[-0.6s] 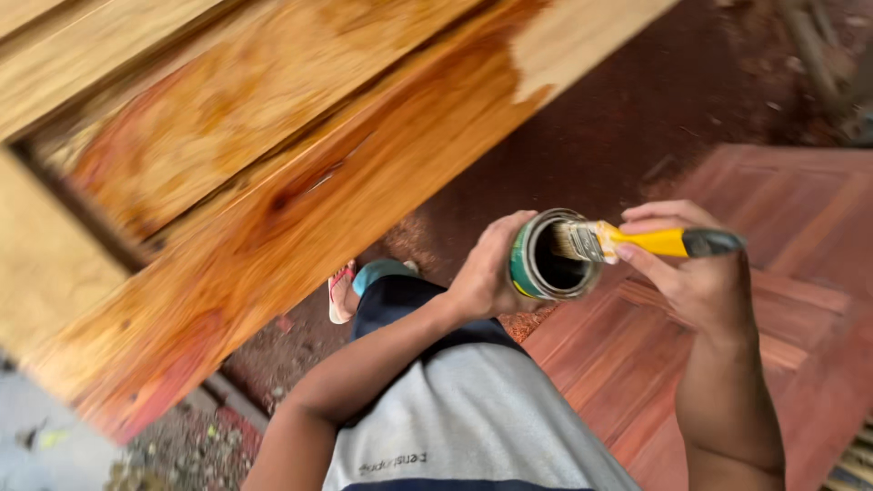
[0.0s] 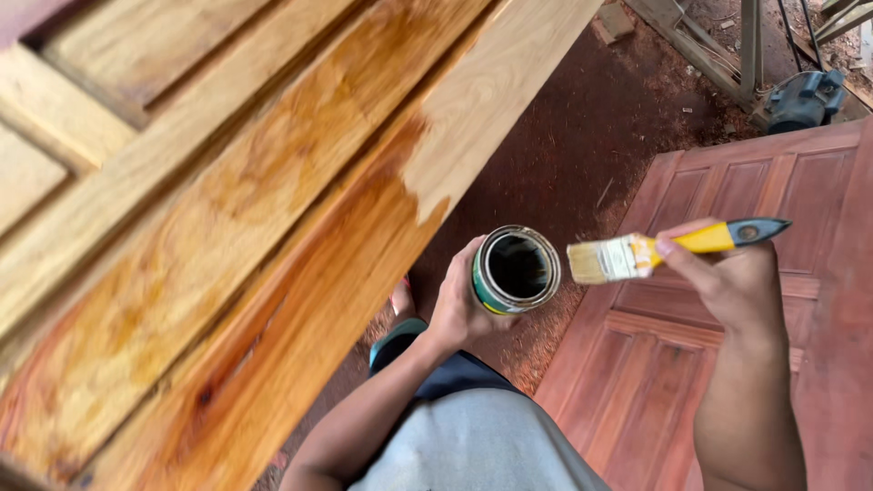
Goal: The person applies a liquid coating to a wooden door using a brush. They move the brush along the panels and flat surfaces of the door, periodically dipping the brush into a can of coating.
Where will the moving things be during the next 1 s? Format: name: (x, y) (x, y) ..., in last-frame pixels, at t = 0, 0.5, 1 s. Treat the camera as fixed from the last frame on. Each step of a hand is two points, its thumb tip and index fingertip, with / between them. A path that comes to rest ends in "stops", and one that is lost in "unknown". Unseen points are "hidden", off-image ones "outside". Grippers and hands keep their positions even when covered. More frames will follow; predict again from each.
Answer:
open green can of varnish: (516, 271) (384, 145) (341, 146)
yellow-handled paintbrush: (674, 245) (483, 114) (477, 76)
left hand: (523, 316)/(483, 236) (417, 177)/(344, 131) (391, 169)/(301, 141)
right hand: (660, 239)/(662, 237) (487, 112)/(486, 105) (474, 80)/(472, 70)

